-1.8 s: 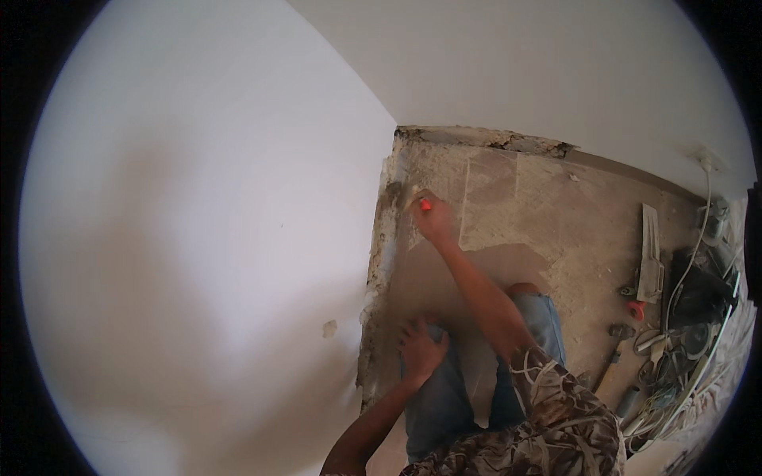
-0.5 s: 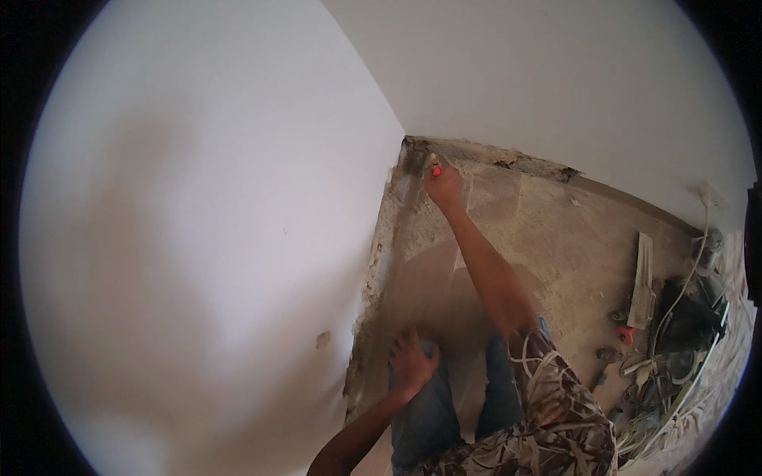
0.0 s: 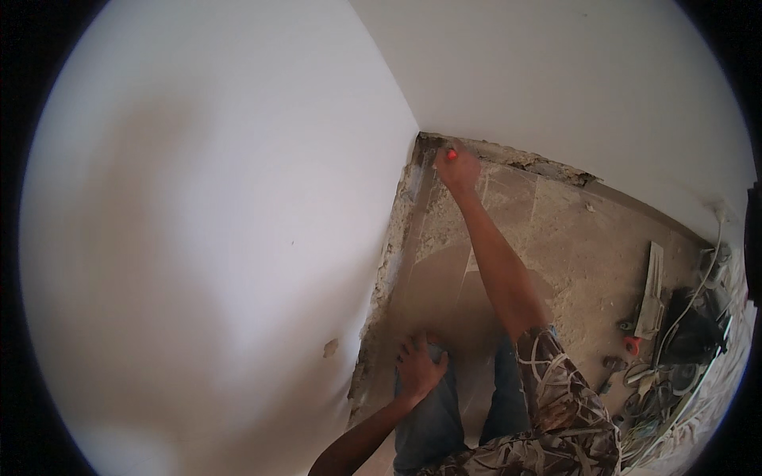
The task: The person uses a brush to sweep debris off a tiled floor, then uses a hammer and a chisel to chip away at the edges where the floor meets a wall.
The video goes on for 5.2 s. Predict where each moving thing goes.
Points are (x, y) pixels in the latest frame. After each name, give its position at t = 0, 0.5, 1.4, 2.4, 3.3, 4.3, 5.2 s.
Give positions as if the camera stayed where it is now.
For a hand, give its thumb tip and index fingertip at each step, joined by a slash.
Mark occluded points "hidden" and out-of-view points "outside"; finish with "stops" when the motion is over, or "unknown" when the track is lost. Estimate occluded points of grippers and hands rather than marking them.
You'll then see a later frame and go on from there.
paintbrush with red-tipped handle: (442, 156) (450, 144) (437, 153) (526, 170) (433, 204) (406, 244) (459, 251)
right hand: (439, 150)/(446, 150) (446, 144)/(451, 141) (442, 163)/(444, 159) (510, 168)/(522, 168) (428, 197)/(442, 201) (409, 242)/(417, 238) (466, 244)/(469, 238)

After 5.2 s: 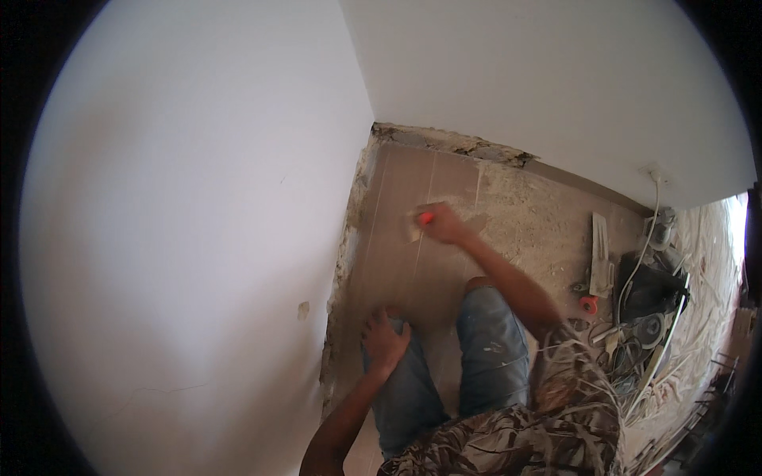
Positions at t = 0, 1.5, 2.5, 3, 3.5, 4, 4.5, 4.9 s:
paintbrush with red-tipped handle: (417, 225) (539, 228) (553, 175) (430, 154) (526, 170) (559, 188) (527, 202) (494, 213)
right hand: (424, 218)/(425, 213) (533, 222)/(536, 223) (544, 172)/(548, 173) (432, 157)/(440, 158) (520, 172)/(526, 177) (550, 182)/(555, 188) (529, 194)/(533, 197) (501, 210)/(504, 210)

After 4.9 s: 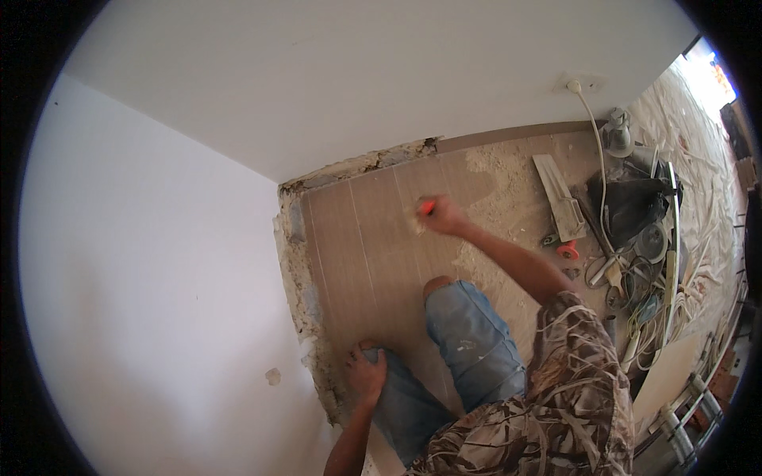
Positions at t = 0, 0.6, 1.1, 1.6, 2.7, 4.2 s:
paintbrush with red-tipped handle: (420, 214) (469, 226) (526, 212) (507, 208) (562, 235) (605, 327)
left hand: (384, 352)/(359, 343) (389, 345)/(362, 337) (371, 385)/(352, 374) (392, 441)/(370, 432) (389, 363)/(364, 347) (386, 430)/(368, 436)
right hand: (425, 209)/(430, 206) (459, 229)/(459, 225) (509, 211)/(513, 209) (499, 209)/(500, 207) (552, 233)/(553, 230) (587, 339)/(591, 327)

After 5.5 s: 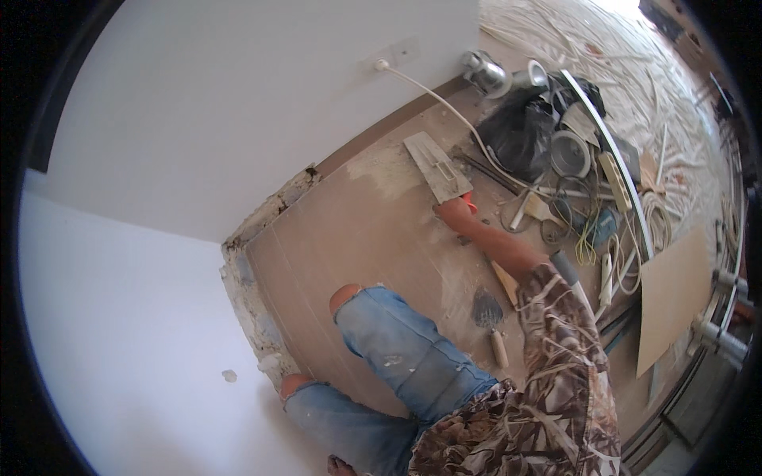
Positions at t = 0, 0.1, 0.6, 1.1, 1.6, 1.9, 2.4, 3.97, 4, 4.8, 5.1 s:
flat-bladed chisel with dark handle: hidden (448, 210) (460, 204) (424, 237) (282, 308) (217, 355) (285, 338) (261, 242) (263, 244) (287, 300) (271, 288)
hammer with dark metal handle: (483, 170) (483, 170) (483, 170) (483, 170) (483, 170) (491, 158) (496, 173) (434, 149) (419, 153) (296, 258) (310, 245)
left hand: (341, 454)/(345, 452) (342, 454)/(346, 451) outside/(343, 473) (257, 468)/(253, 458) (285, 313)/(273, 283) (213, 333)/(216, 332) (292, 338)/(289, 332) (276, 233)/(268, 227) (279, 236)/(271, 229) (301, 293)/(286, 283) (285, 287)/(271, 279)
right hand: (449, 215)/(444, 211) (451, 212)/(440, 206) (462, 206)/(460, 185) (423, 239)/(427, 228) (362, 252)/(357, 232) (504, 181)/(499, 166) (506, 192)/(512, 174) (432, 160)/(440, 162) (410, 165)/(418, 166) (295, 263)/(302, 263) (308, 254)/(317, 253)

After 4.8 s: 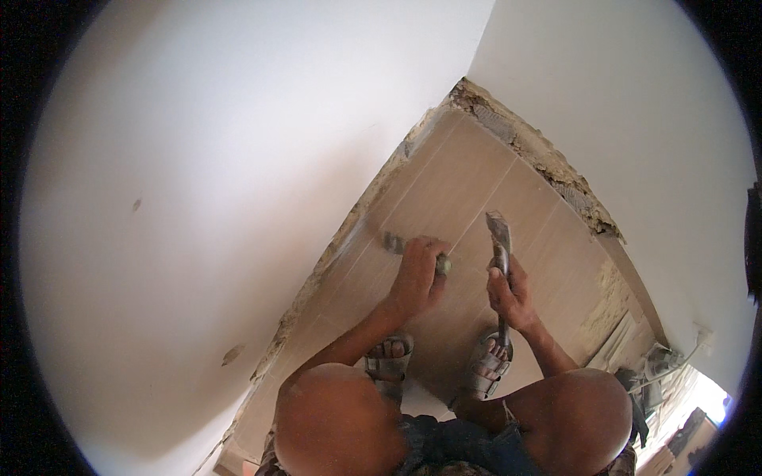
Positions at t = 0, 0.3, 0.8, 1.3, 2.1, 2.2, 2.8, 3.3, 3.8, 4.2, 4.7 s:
flat-bladed chisel with dark handle: (411, 250) (421, 217) (409, 209) (404, 202) (396, 202) (387, 201) (395, 201) (403, 201) (395, 204) (410, 209) (415, 215)
hammer with dark metal handle: (501, 262) (530, 288) (520, 285) (481, 259) (461, 263) (448, 258) (452, 251) (469, 256) (453, 254) (475, 255) (491, 267)
left hand: (435, 271)/(444, 245) (434, 243)/(446, 222) (429, 230)/(440, 207) (421, 223)/(426, 200) (416, 217)/(423, 200) (415, 218)/(421, 200) (417, 221)/(426, 200) (417, 218)/(426, 199) (418, 220)/(427, 201) (425, 235)/(440, 218) (435, 238)/(448, 220)
right hand: (496, 272)/(494, 274) (521, 299)/(518, 300) (509, 297)/(507, 298) (471, 266)/(470, 263) (454, 266)/(455, 263) (447, 263)/(451, 262) (451, 259)/(452, 256) (452, 258)/(454, 253) (450, 256)/(452, 254) (468, 254)/(465, 263) (488, 269)/(480, 264)

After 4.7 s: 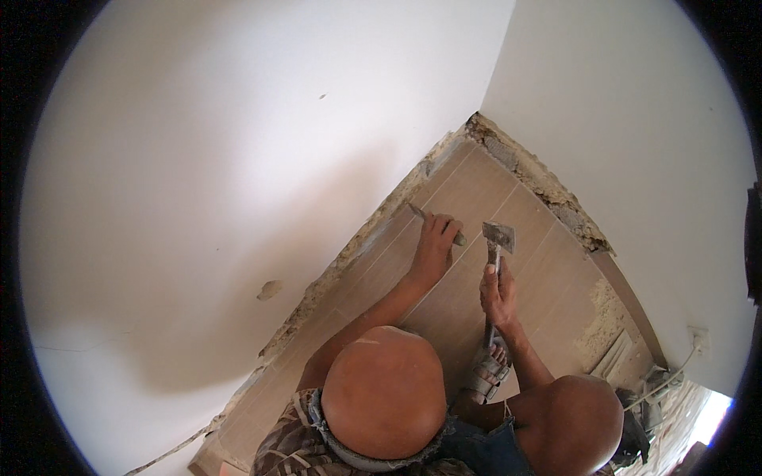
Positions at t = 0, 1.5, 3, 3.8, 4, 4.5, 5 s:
flat-bladed chisel with dark handle: (432, 221) (459, 253) (406, 225) (402, 230) (405, 230) stops
hammer with dark metal handle: (494, 264) (497, 278) (465, 232) (424, 250) (421, 243) (421, 245) (432, 244)
left hand: (447, 243)/(459, 226) (447, 271)/(444, 247) (403, 239)/(391, 232) (406, 241)/(397, 234) stops
right hand: (491, 266)/(484, 267) (490, 283)/(495, 280) (461, 234)/(467, 226) (423, 250)/(422, 257) (418, 247)/(417, 254) (416, 250)/(417, 255) (425, 247)/(427, 251)

